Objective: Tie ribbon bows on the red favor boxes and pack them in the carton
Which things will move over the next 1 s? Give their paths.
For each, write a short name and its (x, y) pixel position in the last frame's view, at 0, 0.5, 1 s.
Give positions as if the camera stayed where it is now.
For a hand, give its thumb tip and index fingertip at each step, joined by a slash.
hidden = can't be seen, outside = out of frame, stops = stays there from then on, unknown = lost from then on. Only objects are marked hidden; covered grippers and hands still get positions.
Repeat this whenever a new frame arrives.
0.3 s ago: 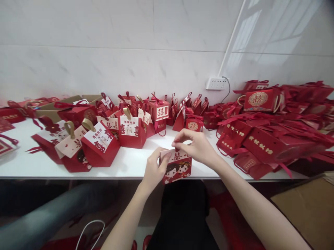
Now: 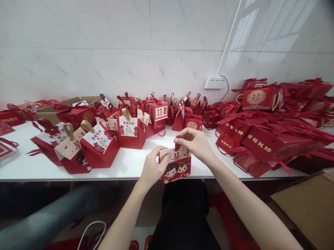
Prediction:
left hand: (170, 152)/(170, 154) (177, 144)/(177, 147) (173, 146)/(172, 145)
right hand: (173, 140)/(178, 139) (181, 148)/(179, 146) (181, 149)/(179, 147)

